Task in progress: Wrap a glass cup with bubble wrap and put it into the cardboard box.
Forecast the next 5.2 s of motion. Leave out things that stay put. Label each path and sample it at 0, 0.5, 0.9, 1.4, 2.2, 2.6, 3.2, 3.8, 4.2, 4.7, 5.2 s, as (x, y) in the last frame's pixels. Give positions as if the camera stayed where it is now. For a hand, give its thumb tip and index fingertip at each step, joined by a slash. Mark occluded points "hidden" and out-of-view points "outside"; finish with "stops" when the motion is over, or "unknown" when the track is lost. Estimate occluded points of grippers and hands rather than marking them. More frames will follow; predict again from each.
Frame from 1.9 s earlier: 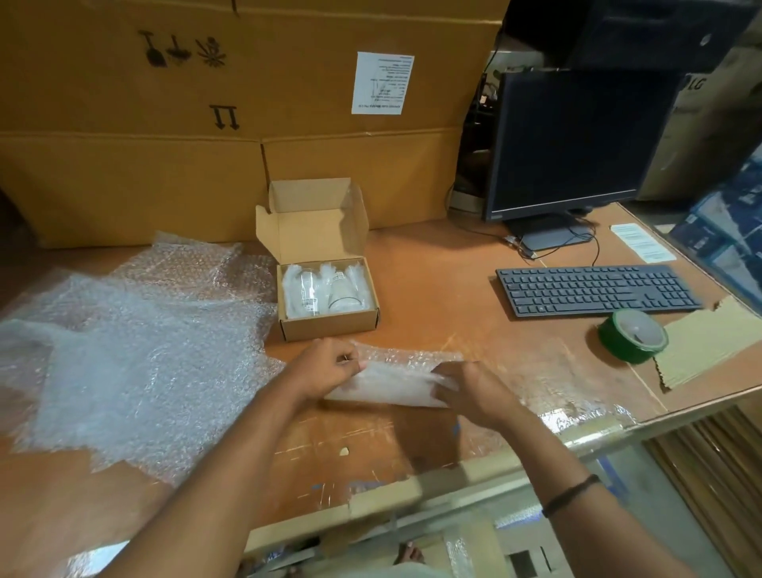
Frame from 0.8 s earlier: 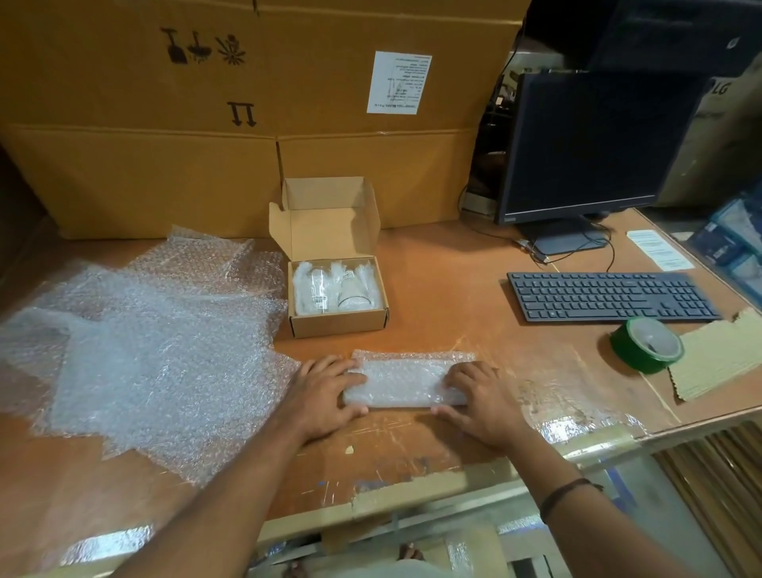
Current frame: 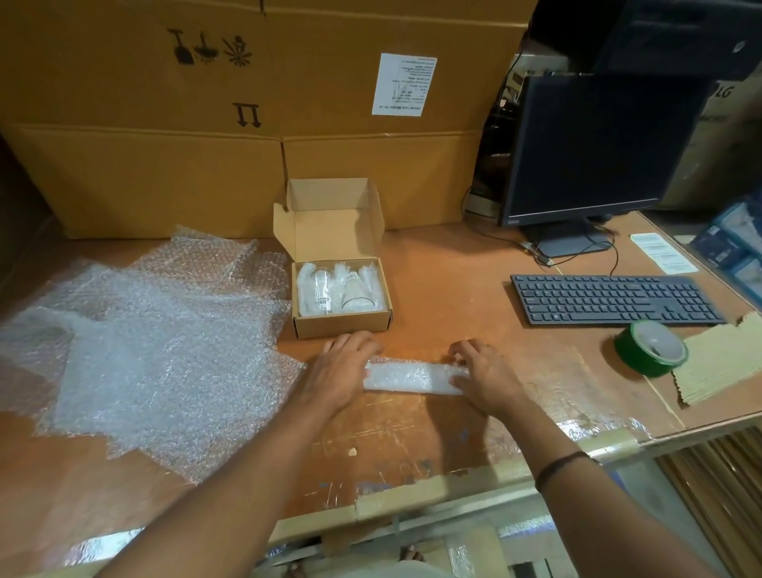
folded bubble wrap sheet: (413, 377) (418, 369) (376, 308) (335, 255) (338, 264) (337, 260) (336, 259) (337, 258) (335, 258) stops
left hand: (366, 366)/(384, 342) (385, 369)/(385, 357) (328, 305)/(331, 302) (290, 271)/(295, 259) (302, 267)/(306, 268) (293, 267)/(302, 259) (298, 264)/(302, 258) (294, 265)/(303, 265) (343, 271)/(304, 272) (360, 292)/(304, 269) (359, 294)/(305, 271)
right hand: (453, 378)/(450, 353) (456, 394)/(453, 365) (428, 302)/(427, 302) (377, 243)/(379, 242) (372, 263)/(362, 263) (371, 264)/(372, 267) (370, 264)/(368, 261) (384, 276)/(376, 273) (374, 264)/(360, 258) (359, 262)/(347, 263) (363, 265)/(350, 263)

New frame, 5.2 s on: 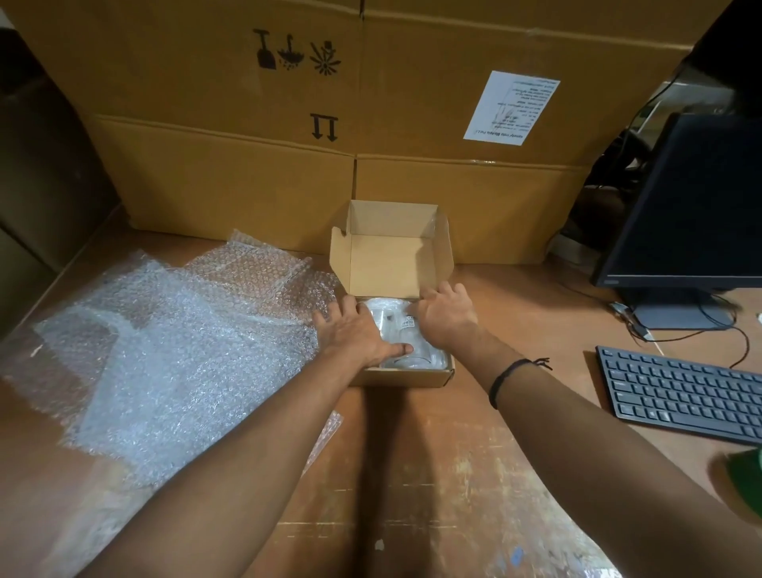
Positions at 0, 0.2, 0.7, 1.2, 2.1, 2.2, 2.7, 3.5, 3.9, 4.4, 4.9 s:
left hand: (414, 349)/(357, 305) (415, 353)/(361, 306) (406, 345)/(362, 301) (390, 322)/(357, 308) (374, 312)/(361, 290) (369, 317)/(365, 302) (389, 319)/(378, 301) (365, 336)/(355, 339) (361, 344)/(353, 351) (352, 380)/(359, 365) (235, 432)/(213, 384)
right hand: (423, 310)/(407, 302) (441, 310)/(426, 301) (426, 307)/(402, 295) (442, 307)/(429, 301) (440, 311)/(434, 315) (426, 313)/(409, 308) (433, 319)/(429, 320) (444, 349)/(439, 344) (444, 351)/(436, 346) (450, 376)/(429, 370) (337, 446)/(354, 401)

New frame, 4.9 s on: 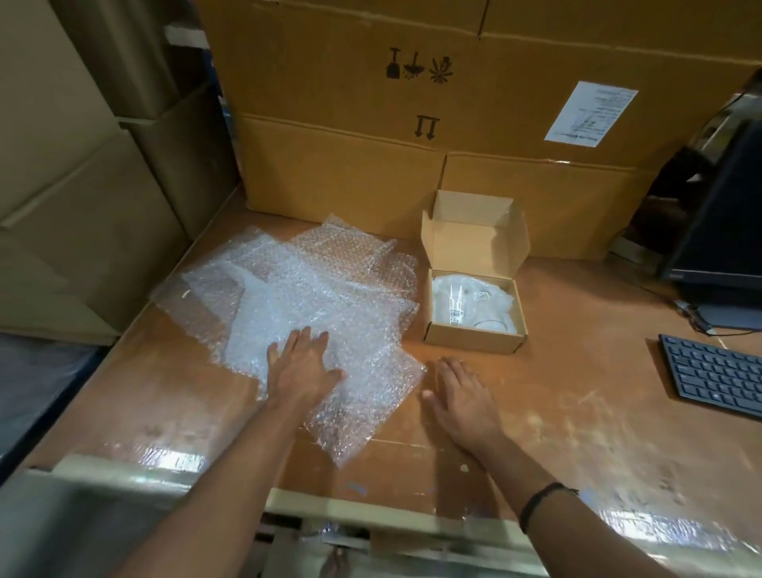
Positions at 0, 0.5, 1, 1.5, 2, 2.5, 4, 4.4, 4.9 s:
small bubble wrap sheet: (307, 334) (307, 334) (307, 313) (296, 331) (310, 346) (308, 345) (495, 416) (504, 420) (521, 414)
left hand: (344, 367)/(325, 328) (296, 334)/(281, 291) (257, 308)/(266, 282) (233, 325)/(221, 292) (275, 322)/(263, 315) (268, 320)/(259, 326) (446, 378)/(427, 343) (457, 380)/(456, 378) (456, 367)/(459, 369)
right hand: (426, 388)/(438, 356) (426, 389)/(437, 362) (425, 388)/(438, 363) (425, 389)/(437, 363) (425, 389)/(437, 364) (425, 390)/(438, 363) (535, 408)/(529, 396) (543, 376)/(555, 369) (554, 396)/(555, 388)

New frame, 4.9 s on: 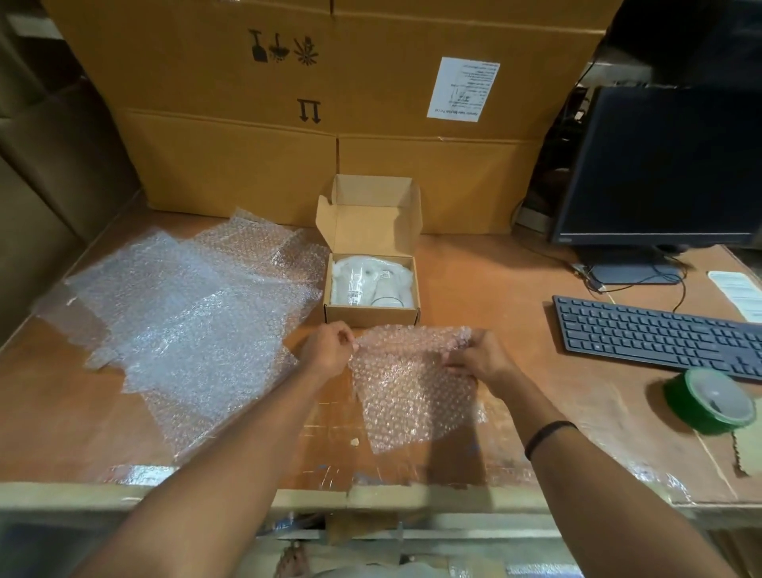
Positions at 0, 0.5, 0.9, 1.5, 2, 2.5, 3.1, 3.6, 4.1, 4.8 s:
small bubble wrap sheet: (413, 384) (418, 384) (417, 388) (408, 345) (399, 371) (400, 378) (402, 386) (387, 319) (370, 295) (371, 300)
left hand: (354, 346)/(355, 347) (367, 391)/(362, 382) (376, 368)/(372, 358) (361, 337)/(367, 330) (352, 381)/(357, 374) (353, 358)/(354, 358) (358, 376)/(379, 361) (342, 311)/(349, 303) (325, 284)/(338, 291) (340, 294)/(349, 292)
right hand: (445, 363)/(447, 356) (480, 370)/(469, 368) (492, 372)/(470, 370) (461, 345)/(465, 343) (458, 395)/(447, 380) (451, 378)/(451, 377) (439, 394)/(433, 383) (431, 323)/(429, 320) (415, 290)/(405, 294) (409, 294)/(398, 300)

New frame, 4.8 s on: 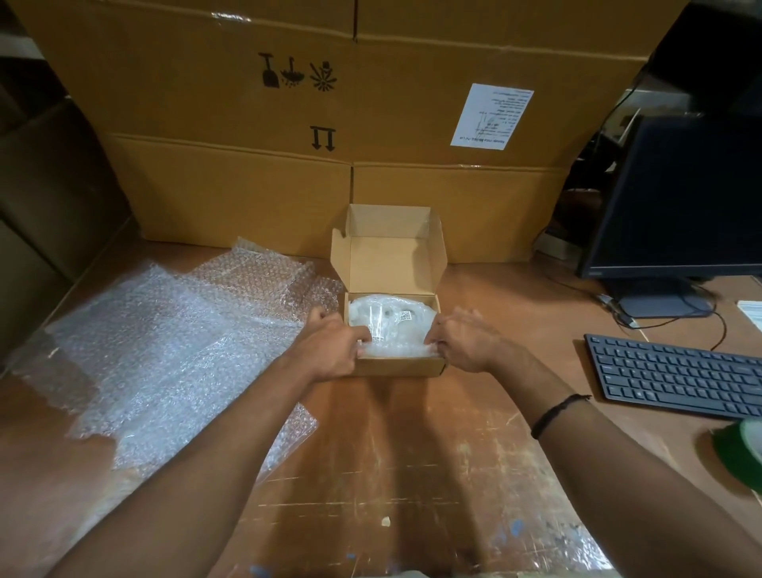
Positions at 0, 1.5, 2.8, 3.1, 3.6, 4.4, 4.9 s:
left hand: (362, 343)/(370, 338) (358, 355)/(382, 334) (392, 373)/(395, 344) (408, 383)/(392, 352) (391, 356)/(360, 365) (378, 354)/(384, 352) (372, 356)/(359, 363)
right hand: (437, 341)/(424, 346) (445, 344)/(419, 342) (441, 365)/(414, 354) (425, 364)/(410, 357) (435, 364)/(411, 359) (434, 368)/(399, 356) (456, 360)/(425, 359)

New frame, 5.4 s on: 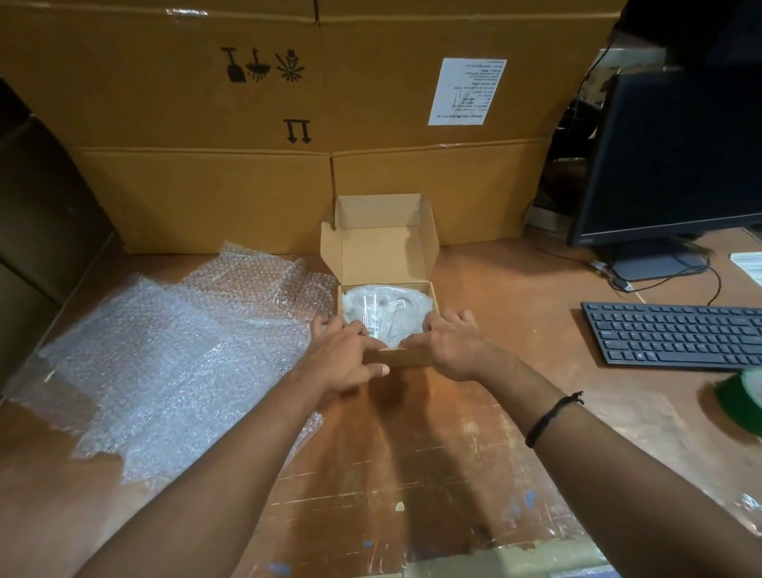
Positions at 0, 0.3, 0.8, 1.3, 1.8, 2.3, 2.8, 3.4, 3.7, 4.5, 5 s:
clear bubble wrap sheet: hidden hidden (167, 360) (167, 360) (167, 360) (167, 360) (161, 378) (172, 380) (189, 368) (294, 364) (362, 414)
left hand: (392, 363)/(387, 341) (376, 335)/(370, 336) (378, 332)/(369, 300) (386, 336)/(372, 285) (375, 325)/(352, 285) (211, 408)/(200, 379) (151, 372)/(159, 378) (147, 405)/(132, 391) (144, 351)/(144, 343) (191, 325)/(218, 327) (327, 413)/(337, 337)
right hand: (428, 343)/(398, 338) (449, 329)/(421, 334) (442, 301)/(409, 289) (413, 298)/(392, 291) (428, 311)/(417, 316) (313, 424)/(317, 383) (311, 424)/(320, 385) (315, 423)/(321, 386) (312, 424)/(320, 386) (345, 339)/(335, 346) (418, 410)/(411, 372)

